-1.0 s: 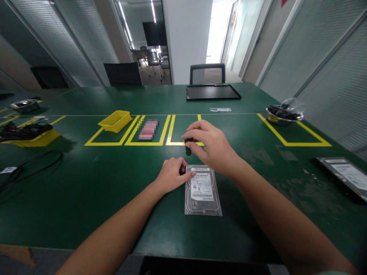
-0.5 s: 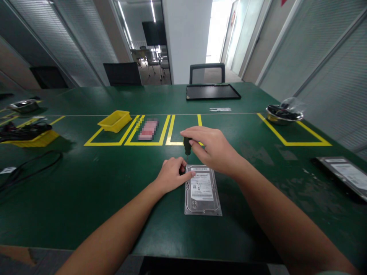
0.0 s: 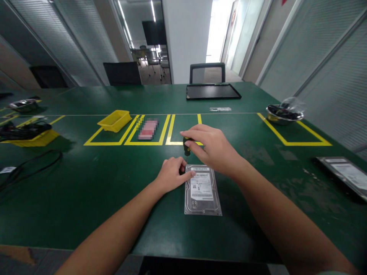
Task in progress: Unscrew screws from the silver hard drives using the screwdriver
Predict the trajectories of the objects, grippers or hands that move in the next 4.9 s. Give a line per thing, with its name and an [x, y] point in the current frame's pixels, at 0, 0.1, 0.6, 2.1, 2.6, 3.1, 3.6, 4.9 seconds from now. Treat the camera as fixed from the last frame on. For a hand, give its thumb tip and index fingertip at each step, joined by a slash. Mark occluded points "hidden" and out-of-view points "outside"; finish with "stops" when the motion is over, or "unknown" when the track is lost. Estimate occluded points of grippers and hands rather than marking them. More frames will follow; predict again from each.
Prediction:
right hand: [188, 142]/[181, 136] [187, 143]/[181, 137] [182, 144]/[187, 141] [196, 141]/[184, 135] [193, 141]/[185, 135] [189, 139]/[185, 137] [186, 142]/[186, 138] [205, 136]/[199, 123]

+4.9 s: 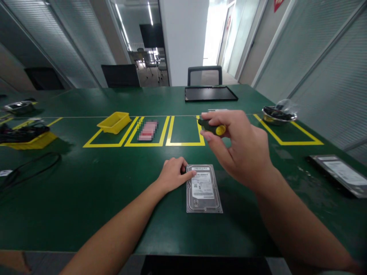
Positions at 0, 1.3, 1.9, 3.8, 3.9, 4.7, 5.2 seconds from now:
black and yellow screwdriver: [208, 126] [234, 149] [237, 153] stops
right hand: [210, 135]/[205, 123] [239, 163]/[225, 152] [242, 164]/[228, 153] [316, 173]/[314, 175] stops

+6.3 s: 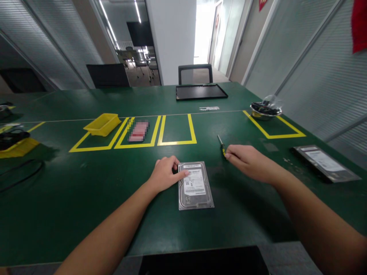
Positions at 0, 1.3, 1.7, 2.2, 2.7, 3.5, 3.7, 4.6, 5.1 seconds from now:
right hand: [226, 155]/[232, 161] [205, 159]/[205, 164] [204, 162]/[203, 166] [204, 160]/[204, 164] [206, 160]/[204, 164] [203, 160]/[202, 164] stops

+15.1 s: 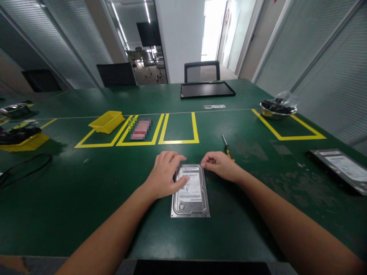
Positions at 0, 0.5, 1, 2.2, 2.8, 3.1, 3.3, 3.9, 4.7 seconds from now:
black and yellow screwdriver: [228, 150] [228, 150] [228, 150] [225, 146] [229, 143] [232, 139] [232, 134] [207, 139] [205, 141]
left hand: [188, 177]/[186, 161] [201, 175]/[198, 170] [199, 170]/[201, 167] [197, 169]/[201, 166] stops
right hand: [203, 165]/[204, 167] [204, 166]/[205, 166] [204, 165]/[204, 165] [220, 149]/[222, 146] [228, 146]/[231, 145] [240, 126]/[234, 127] [239, 115]/[230, 121] [203, 124]/[200, 120] [203, 127]/[201, 124]

